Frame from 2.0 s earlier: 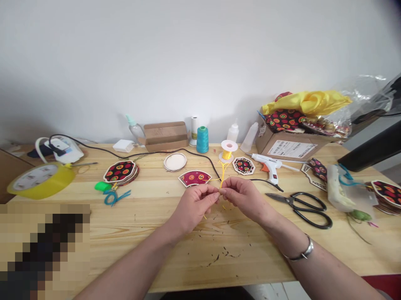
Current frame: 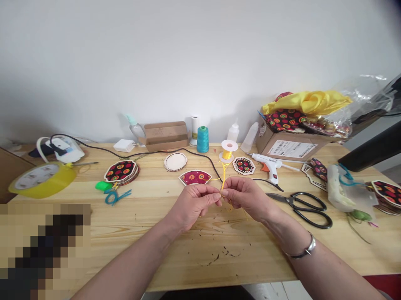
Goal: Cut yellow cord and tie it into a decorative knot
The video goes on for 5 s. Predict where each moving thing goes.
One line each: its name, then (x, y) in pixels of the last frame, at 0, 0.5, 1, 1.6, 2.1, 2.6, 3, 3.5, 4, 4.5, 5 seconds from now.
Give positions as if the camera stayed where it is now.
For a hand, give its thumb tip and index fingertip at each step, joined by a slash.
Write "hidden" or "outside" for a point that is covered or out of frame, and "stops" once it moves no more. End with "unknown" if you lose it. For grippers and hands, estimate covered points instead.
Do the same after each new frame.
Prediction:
piece of yellow cord: (222, 188) (222, 189) (217, 183) (214, 184) (211, 181) (217, 186) (220, 188) stops
left hand: (222, 195)/(224, 195) (222, 195)/(224, 197) (215, 186)/(217, 189) (214, 185)/(214, 186) (211, 182)/(210, 184) (216, 186)/(218, 187) (219, 189)/(222, 191) (221, 193)/(225, 195) (221, 191)/(224, 196) (219, 191)/(221, 197) (218, 190)/(220, 193)
right hand: (220, 191)/(224, 195) (220, 193)/(224, 197) (220, 183)/(224, 196) (214, 201)/(209, 203) (214, 201)/(221, 214) (220, 185)/(216, 187) (219, 184)/(222, 189) (220, 185)/(222, 190) (219, 187)/(222, 194) (219, 189)/(223, 195) (223, 187)/(228, 194)

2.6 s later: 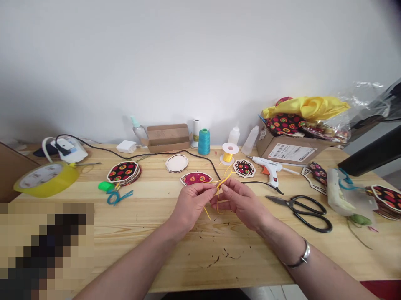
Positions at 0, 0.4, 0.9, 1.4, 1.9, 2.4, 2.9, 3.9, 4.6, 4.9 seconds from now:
left hand: (217, 188)/(219, 189) (220, 191)/(223, 193) (222, 195)/(226, 197) (223, 193)/(225, 198) (221, 192)/(222, 199) (219, 191)/(221, 195) (224, 201)/(223, 206) (222, 196)/(225, 197) stops
right hand: (221, 186)/(218, 188) (221, 185)/(223, 191) (221, 187)/(223, 192) (220, 188)/(223, 196) (221, 191)/(224, 197) (224, 189)/(229, 196) (223, 186)/(226, 193) (221, 192)/(224, 198) (219, 191)/(226, 195) (219, 191)/(225, 194)

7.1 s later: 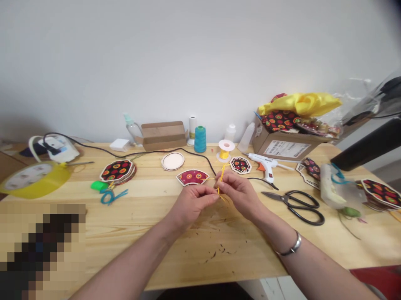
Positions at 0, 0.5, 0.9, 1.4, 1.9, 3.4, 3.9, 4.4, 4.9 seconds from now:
piece of yellow cord: (219, 190) (210, 179) (208, 182) (212, 181) (218, 184) (216, 188) (218, 185) stops
left hand: (220, 194)/(219, 199) (212, 185)/(211, 190) (210, 183)/(210, 188) (213, 185)/(213, 188) (217, 192)/(219, 194) (217, 192)/(217, 198) (214, 185)/(217, 190) (217, 194)/(216, 198) (220, 202)/(217, 210)
right hand: (218, 183)/(219, 190) (219, 182)/(223, 190) (214, 202)/(213, 206) (221, 181)/(219, 184) (214, 185)/(220, 191) (216, 190)/(219, 193) (219, 186)/(223, 192) (223, 182)/(224, 189) (217, 184)/(221, 190)

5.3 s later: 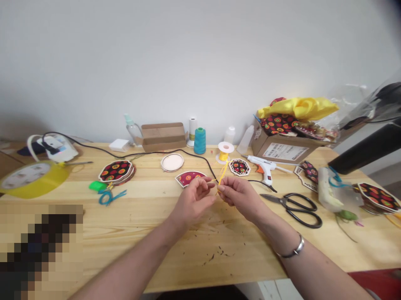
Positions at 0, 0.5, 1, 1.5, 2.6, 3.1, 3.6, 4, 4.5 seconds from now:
piece of yellow cord: (219, 186) (217, 188) (217, 187) (218, 187) (217, 188) (213, 187) (209, 184) (207, 183) (214, 188)
left hand: (218, 196)/(209, 192) (217, 194)/(221, 189) (218, 195)/(215, 199) (219, 195)/(217, 199) (217, 195)/(219, 196) (214, 189)/(213, 191) (210, 185)/(210, 189) (209, 186)/(206, 187) (213, 188)/(213, 190)
right hand: (217, 186)/(222, 192) (217, 189)/(219, 195) (215, 191)/(220, 196) (215, 190)/(219, 196) (215, 190)/(220, 196) (219, 187)/(214, 191) (215, 197)/(216, 201) (214, 209)/(212, 215) (216, 185)/(217, 192)

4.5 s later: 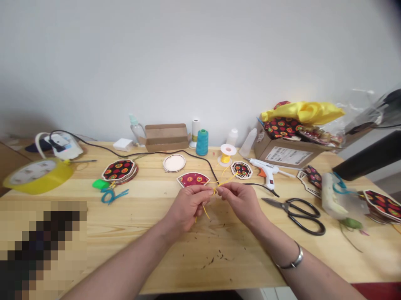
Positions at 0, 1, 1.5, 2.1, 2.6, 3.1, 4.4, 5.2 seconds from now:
left hand: (215, 190)/(214, 193) (218, 195)/(219, 197) (221, 196)/(222, 200) (219, 195)/(220, 201) (215, 190)/(216, 190) (221, 205)/(221, 209) (219, 198)/(222, 200) (218, 197)/(220, 201)
right hand: (218, 187)/(219, 194) (214, 191)/(220, 195) (218, 190)/(223, 195) (217, 193)/(221, 195) (222, 188)/(228, 195) (221, 188)/(224, 195) (218, 193)/(222, 198) (216, 193)/(222, 199)

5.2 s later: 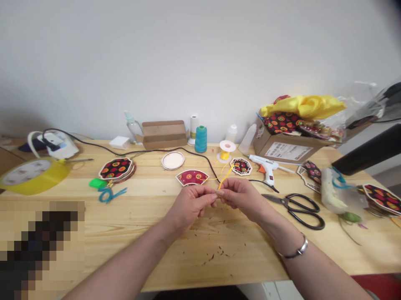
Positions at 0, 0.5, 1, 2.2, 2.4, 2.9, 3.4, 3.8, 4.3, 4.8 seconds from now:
piece of yellow cord: (219, 189) (220, 189) (219, 190) (217, 188) (217, 188) (217, 187) (210, 182) (208, 184) (214, 185) (218, 190)
left hand: (217, 194)/(220, 198) (220, 196)/(221, 200) (217, 195)/(218, 198) (214, 192)/(218, 196) (215, 191)/(217, 198) (215, 190)/(215, 197) (210, 184)/(213, 190) (209, 184)/(211, 191) (214, 188)/(215, 192) (218, 193)/(220, 198)
right hand: (215, 191)/(221, 196) (218, 192)/(224, 197) (216, 192)/(221, 197) (216, 191)/(219, 200) (214, 192)/(218, 201) (216, 190)/(220, 201) (216, 192)/(215, 200) (214, 206)/(212, 213) (216, 185)/(216, 190) (216, 185)/(220, 192)

